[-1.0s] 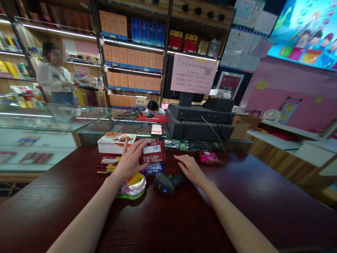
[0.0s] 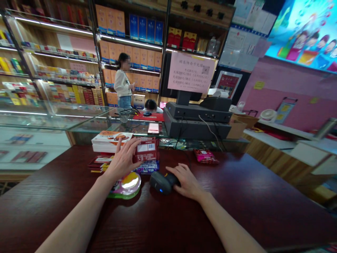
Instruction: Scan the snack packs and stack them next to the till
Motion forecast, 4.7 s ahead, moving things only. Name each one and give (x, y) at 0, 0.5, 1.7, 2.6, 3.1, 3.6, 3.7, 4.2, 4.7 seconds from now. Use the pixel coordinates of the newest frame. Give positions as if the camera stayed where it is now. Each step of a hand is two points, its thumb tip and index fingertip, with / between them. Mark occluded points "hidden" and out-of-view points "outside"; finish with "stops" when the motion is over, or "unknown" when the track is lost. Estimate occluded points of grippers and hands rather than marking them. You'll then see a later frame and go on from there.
pink and maroon snack pack: (146, 150) (144, 149) (144, 149) (145, 148) (154, 152) (163, 158) (165, 159) (167, 161) (174, 155)
black handheld barcode scanner: (164, 183) (171, 164) (165, 172) (161, 180) stops
left hand: (140, 159)/(142, 140) (138, 157)/(141, 140) (138, 157)/(141, 140) (140, 156)/(141, 139) (148, 161)/(149, 143) (157, 168)/(156, 149) (158, 170)/(157, 149) (154, 152)/(151, 143) (159, 158)/(158, 150)
right hand: (176, 183)/(166, 168) (178, 171)/(174, 158) (175, 176)/(168, 163) (173, 182)/(164, 166) (178, 164)/(176, 152) (182, 163)/(175, 158) (183, 163)/(176, 159) (182, 161)/(178, 160) (187, 155)/(186, 156)

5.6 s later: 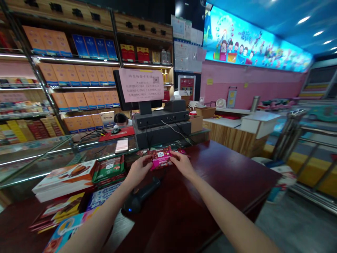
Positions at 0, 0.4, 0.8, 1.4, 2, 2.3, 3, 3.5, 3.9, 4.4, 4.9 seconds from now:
pink and maroon snack pack: (161, 159) (173, 153) (176, 152) (176, 155) (177, 154) (177, 154) (179, 152) stops
left hand: (152, 164)/(153, 156) (165, 163)/(165, 149) (170, 161)/(171, 151) (171, 161)/(171, 153) (170, 161)/(171, 152) (169, 162)/(170, 152) (153, 164)/(156, 155) (131, 167)/(137, 159) (111, 171)/(118, 162) (96, 182)/(103, 169) (94, 185)/(99, 173)
right hand: (171, 158)/(169, 152) (185, 160)/(178, 146) (187, 157)/(180, 147) (187, 157)/(181, 150) (187, 158)/(182, 149) (189, 158)/(182, 150) (173, 161)/(165, 154) (156, 165)/(147, 158) (143, 168)/(133, 163) (131, 172)/(120, 165) (130, 172)/(119, 168)

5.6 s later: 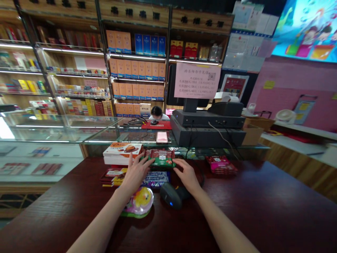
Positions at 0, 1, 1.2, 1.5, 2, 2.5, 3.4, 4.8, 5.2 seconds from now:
green and maroon snack pack: (161, 159) (161, 153) (162, 154) (163, 155) (161, 164) (160, 165) (156, 165) stops
left hand: (148, 167)/(155, 159) (147, 164)/(151, 154) (145, 163)/(151, 154) (146, 165)/(152, 158) (146, 164)/(148, 163) (146, 162)/(147, 158) (144, 157)/(147, 153) (151, 171)/(148, 150) (149, 171)/(149, 149)
right hand: (175, 168)/(171, 161) (174, 167)/(170, 158) (175, 167)/(171, 158) (177, 167)/(172, 160) (175, 167)/(173, 166) (175, 164)/(175, 163) (166, 174)/(167, 157) (169, 175)/(169, 154) (170, 174)/(169, 155)

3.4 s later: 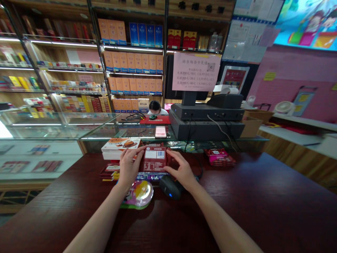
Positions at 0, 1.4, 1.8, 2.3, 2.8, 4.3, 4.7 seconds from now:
green and maroon snack pack: (154, 159) (154, 157) (154, 156) (149, 155) (149, 156) (146, 155) (146, 155)
black handheld barcode scanner: (172, 187) (172, 187) (172, 187) (172, 187) (172, 187) (169, 170) (168, 171)
left hand: (143, 152)/(145, 148) (150, 165)/(146, 144) (148, 165)/(147, 143) (142, 164)/(142, 144) (142, 165)/(143, 145) (139, 163)/(138, 144) (139, 163)/(138, 144)
right hand: (165, 167)/(166, 151) (168, 168)/(168, 148) (169, 168)/(167, 148) (178, 166)/(171, 156) (186, 186)/(180, 170) (177, 178)/(174, 166) (178, 180)/(174, 166)

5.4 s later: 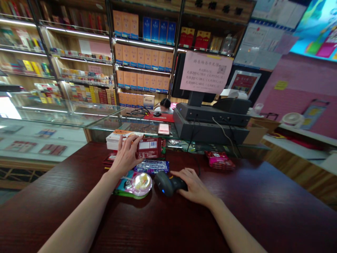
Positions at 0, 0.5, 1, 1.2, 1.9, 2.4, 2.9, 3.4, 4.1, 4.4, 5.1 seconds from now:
green and maroon snack pack: (148, 148) (152, 149) (165, 157) (169, 159) (172, 158) (175, 155) (173, 156) (171, 155) (178, 155) (192, 156) (224, 157)
left hand: (140, 156)/(142, 136) (145, 157)/(147, 137) (157, 162)/(163, 143) (159, 164)/(167, 145) (158, 161)/(163, 141) (159, 155)/(158, 150) (156, 154)/(158, 155) (154, 155)/(156, 154) (161, 157)/(164, 157) (175, 157)/(178, 158) (206, 156)/(208, 157)
right hand: (180, 189)/(171, 174) (180, 173)/(177, 161) (182, 162)/(180, 153) (181, 162)/(180, 157) (183, 162)/(184, 165) (187, 160)/(188, 164) (187, 162)/(184, 159) (181, 169)/(183, 155) (188, 168)/(189, 154) (202, 170)/(202, 156) (231, 169)/(229, 158)

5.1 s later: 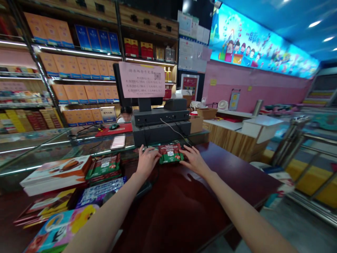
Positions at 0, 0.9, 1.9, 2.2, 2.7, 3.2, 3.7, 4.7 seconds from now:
left hand: (158, 157)/(161, 158) (166, 153)/(168, 154) (160, 154)/(165, 154) (158, 156)/(162, 155) (144, 160)/(149, 158) (120, 169)/(128, 164) (95, 175)/(104, 169) (91, 180)/(92, 170)
right hand: (181, 161)/(178, 151) (184, 155)/(182, 147) (185, 155)/(183, 147) (186, 156)/(183, 148) (179, 160)/(175, 151) (158, 164)/(153, 156) (136, 169)/(132, 160) (114, 172)/(115, 163)

